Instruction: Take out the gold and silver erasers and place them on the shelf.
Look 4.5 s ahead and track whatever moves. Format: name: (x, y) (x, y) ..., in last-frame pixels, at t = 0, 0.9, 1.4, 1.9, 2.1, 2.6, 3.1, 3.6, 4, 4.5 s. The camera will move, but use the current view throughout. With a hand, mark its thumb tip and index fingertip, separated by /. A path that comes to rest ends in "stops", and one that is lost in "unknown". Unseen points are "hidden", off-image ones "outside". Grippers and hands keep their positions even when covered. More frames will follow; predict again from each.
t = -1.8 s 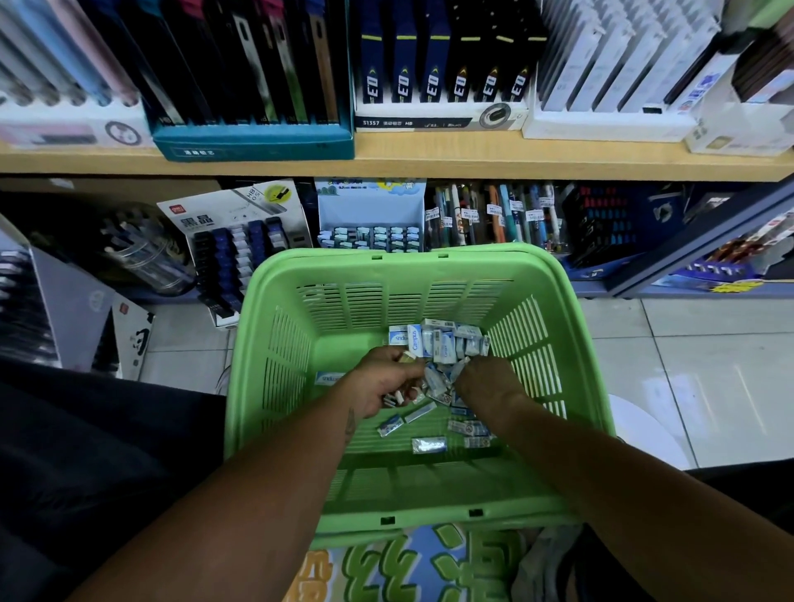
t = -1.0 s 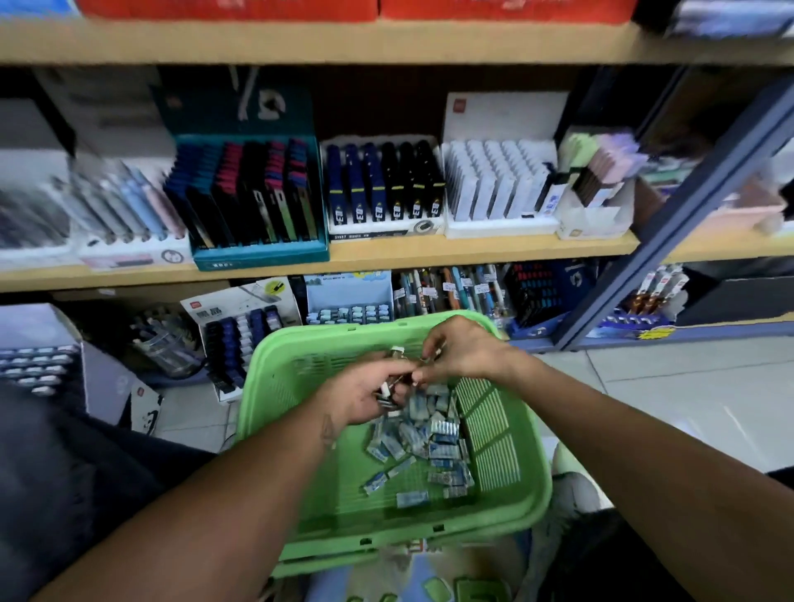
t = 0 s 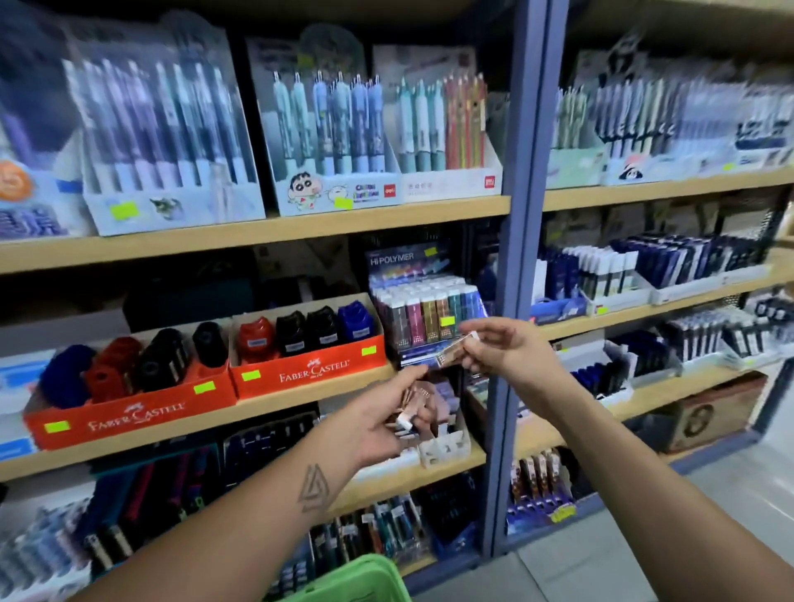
rose-gold slim case: (457, 349) (448, 268) (437, 272) hidden hidden hidden hidden hidden hidden hidden
rose-gold slim case: (411, 408) (394, 279) (381, 275) (395, 276) (407, 273) (447, 254) (433, 276) hidden hidden hidden
blue-violet slim case: hidden hidden hidden hidden (388, 267) (385, 260) (387, 262) (394, 268) (434, 263) (485, 276)
blue-violet slim case: hidden hidden hidden hidden hidden hidden hidden (381, 263) (385, 264) (423, 271)
teal slim case: hidden hidden hidden hidden hidden hidden hidden (379, 297) (382, 296) (415, 301)
gold slim case: (389, 384) (363, 259) (349, 259) (360, 259) (374, 254) (369, 248) (364, 251) (364, 258) (368, 256) (402, 259)
left hand: (435, 377)/(438, 393) (402, 275)/(404, 276) (386, 275)/(381, 269) (399, 277)/(394, 273) (410, 278)/(410, 271) (402, 264)/(403, 263) (399, 273)/(391, 262) (406, 282)/(396, 273) (404, 277)/(399, 275) (438, 277)/(434, 280)
right hand: (467, 347)/(461, 333) (455, 262)/(454, 257) (441, 266)/(440, 262) (427, 268)/(418, 269) (410, 251)/(408, 255) (443, 254)/(438, 256) (435, 277)/(428, 266) (415, 253)/(408, 258) (440, 255)/(435, 249) (489, 252)/(478, 257)

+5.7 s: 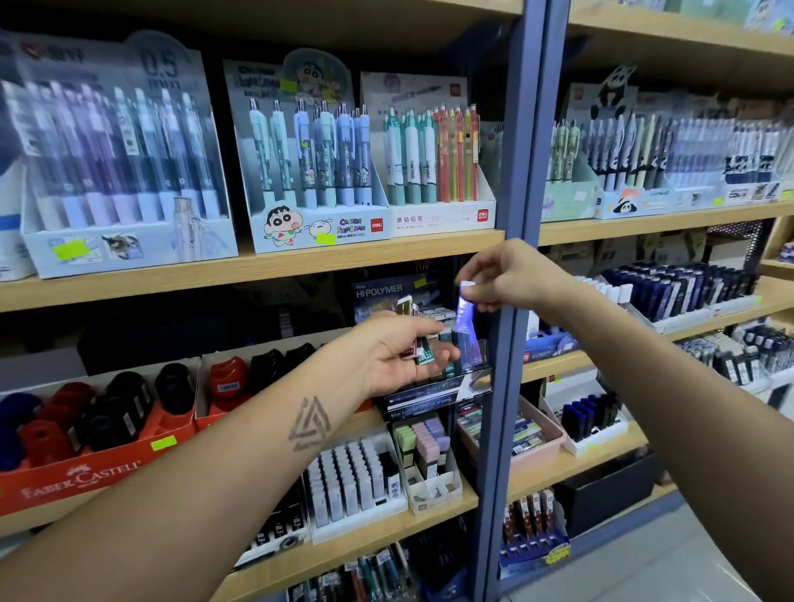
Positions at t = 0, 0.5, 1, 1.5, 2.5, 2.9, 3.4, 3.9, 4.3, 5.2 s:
blue-violet slim case: (464, 309) (476, 340) (473, 346) hidden hidden hidden hidden hidden hidden hidden
teal slim case: (423, 350) (425, 352) (423, 344) (448, 324) hidden hidden hidden hidden hidden hidden
pink slim case: hidden (411, 349) (406, 347) (390, 341) (405, 316) (449, 295) (453, 304) (415, 311) hidden hidden
rose-gold slim case: hidden hidden hidden hidden (415, 343) (415, 340) (384, 320) (357, 317) (368, 321) (437, 302)
gold slim case: (404, 307) (400, 306) (394, 306) (378, 299) (391, 310) (392, 310) (355, 298) (330, 305) (338, 307) (350, 318)
left hand: (440, 334)/(438, 332) (429, 345)/(437, 335) (425, 342)/(445, 336) (406, 337)/(408, 324) (429, 341)/(437, 328) (430, 345)/(433, 338) (388, 328)/(393, 323) (365, 325)/(357, 317) (371, 337)/(368, 316) (377, 306)/(369, 315)
right hand: (470, 295)/(468, 289) (481, 319)/(474, 319) (427, 319)/(423, 317) (461, 314)/(452, 305) (413, 308)/(412, 314) (452, 283)/(452, 278) (459, 291)/(456, 288) (430, 299)/(428, 296) (406, 320)/(400, 317) (435, 301)/(425, 294)

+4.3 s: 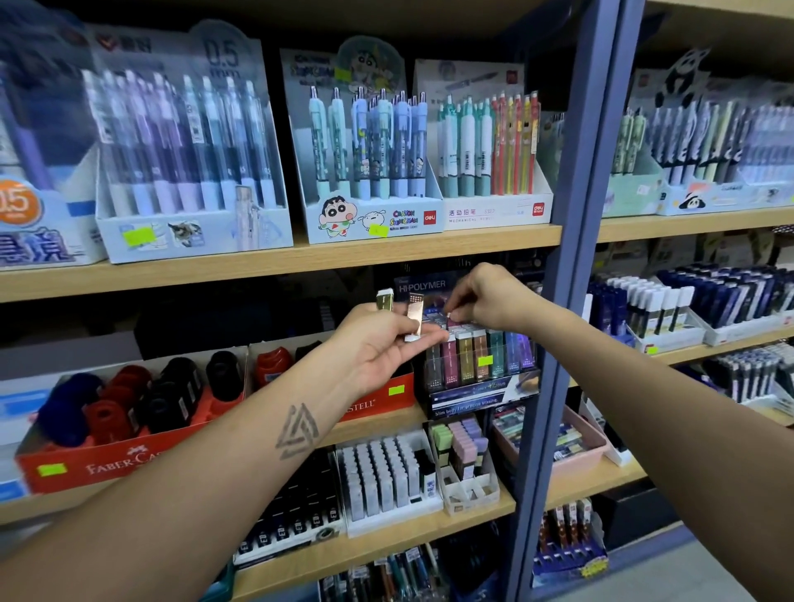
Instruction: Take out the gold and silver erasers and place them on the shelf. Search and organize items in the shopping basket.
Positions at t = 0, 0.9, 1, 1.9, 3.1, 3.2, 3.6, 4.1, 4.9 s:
rose-gold slim case: (414, 317) (484, 300) (475, 302) hidden hidden hidden hidden hidden hidden
gold slim case: (385, 302) (399, 313) (401, 315) (427, 312) (478, 308) (479, 310) hidden hidden hidden
left hand: (418, 333)/(413, 311) (426, 301)/(418, 310) (413, 306)/(407, 311) (431, 323)/(436, 313) (472, 320)/(466, 322) (471, 320)/(465, 323) (458, 317)/(454, 303) (330, 424)/(337, 409) outside
right hand: (451, 317)/(445, 314) (483, 299)/(472, 290) (476, 304)/(469, 291) (474, 317)/(458, 323) (486, 305)/(483, 301) (486, 309)/(483, 304) (511, 297)/(472, 294) (352, 411)/(320, 406) outside

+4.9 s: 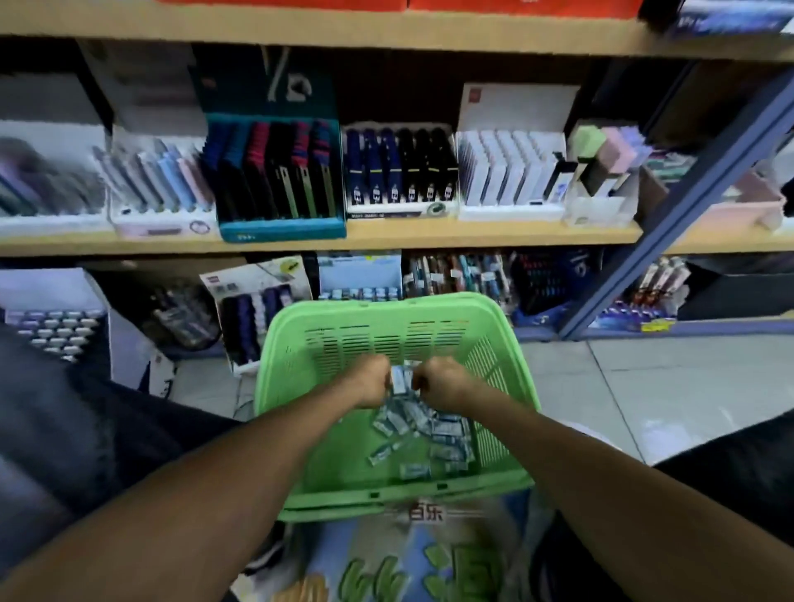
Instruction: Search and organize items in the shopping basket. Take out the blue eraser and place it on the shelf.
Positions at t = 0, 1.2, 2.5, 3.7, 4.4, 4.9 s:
blue-violet slim case: hidden hidden hidden (428, 377) (733, 7) outside
left hand: (387, 396)/(386, 396) (381, 418)/(405, 396) (372, 423)/(396, 397) (356, 407)/(365, 400) outside outside
right hand: (428, 393)/(418, 395) (442, 416)/(436, 413) (447, 405)/(440, 401) (431, 370)/(430, 367) outside outside

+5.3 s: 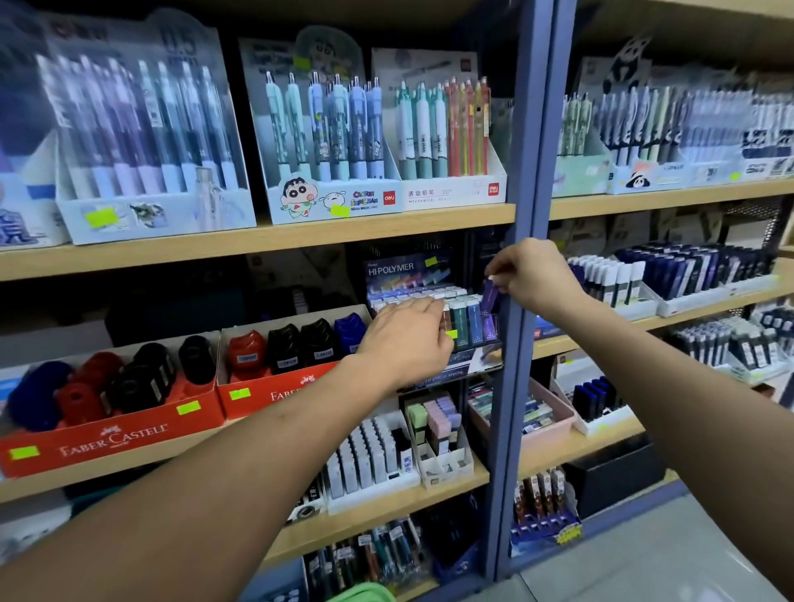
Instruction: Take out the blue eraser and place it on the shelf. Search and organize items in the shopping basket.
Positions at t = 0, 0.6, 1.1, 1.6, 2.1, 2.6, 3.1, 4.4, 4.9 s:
left hand: (442, 331)/(439, 296) (429, 331)/(434, 284) (368, 398)/(374, 368) outside outside outside outside outside outside
right hand: (502, 277)/(490, 274) (515, 307)/(477, 287) (398, 350)/(381, 325) outside outside outside outside outside outside

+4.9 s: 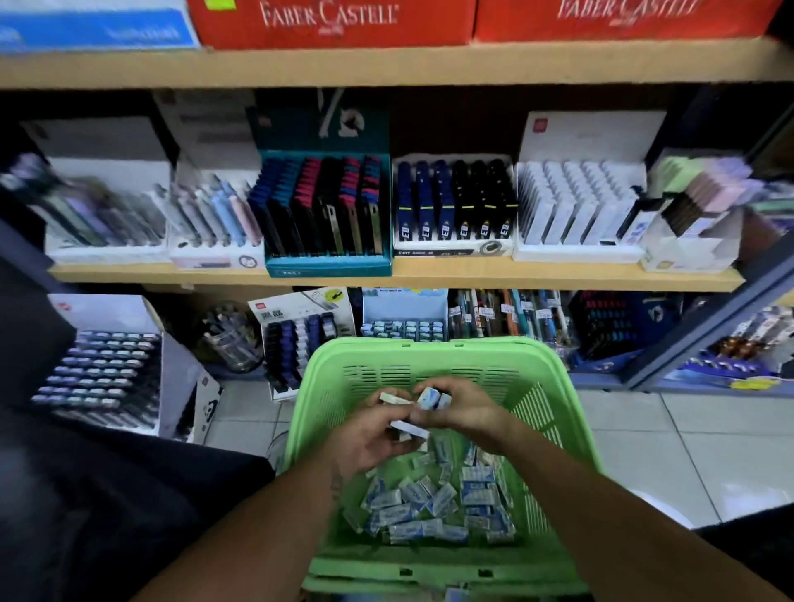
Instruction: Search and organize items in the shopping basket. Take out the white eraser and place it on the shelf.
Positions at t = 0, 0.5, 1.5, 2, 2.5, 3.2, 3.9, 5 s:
bunch of white erasers: (411, 413) (410, 417) (362, 355) (184, 172) outside outside outside outside
white eraser: hidden hidden hidden (266, 163) outside outside hidden hidden
left hand: (423, 414)/(412, 404) (396, 391)/(423, 404) (383, 349)/(385, 333) (207, 146)/(218, 127) outside outside outside outside
right hand: (412, 419)/(413, 399) (412, 418)/(413, 397) (400, 371)/(386, 354) (245, 180)/(267, 188) outside outside outside outside

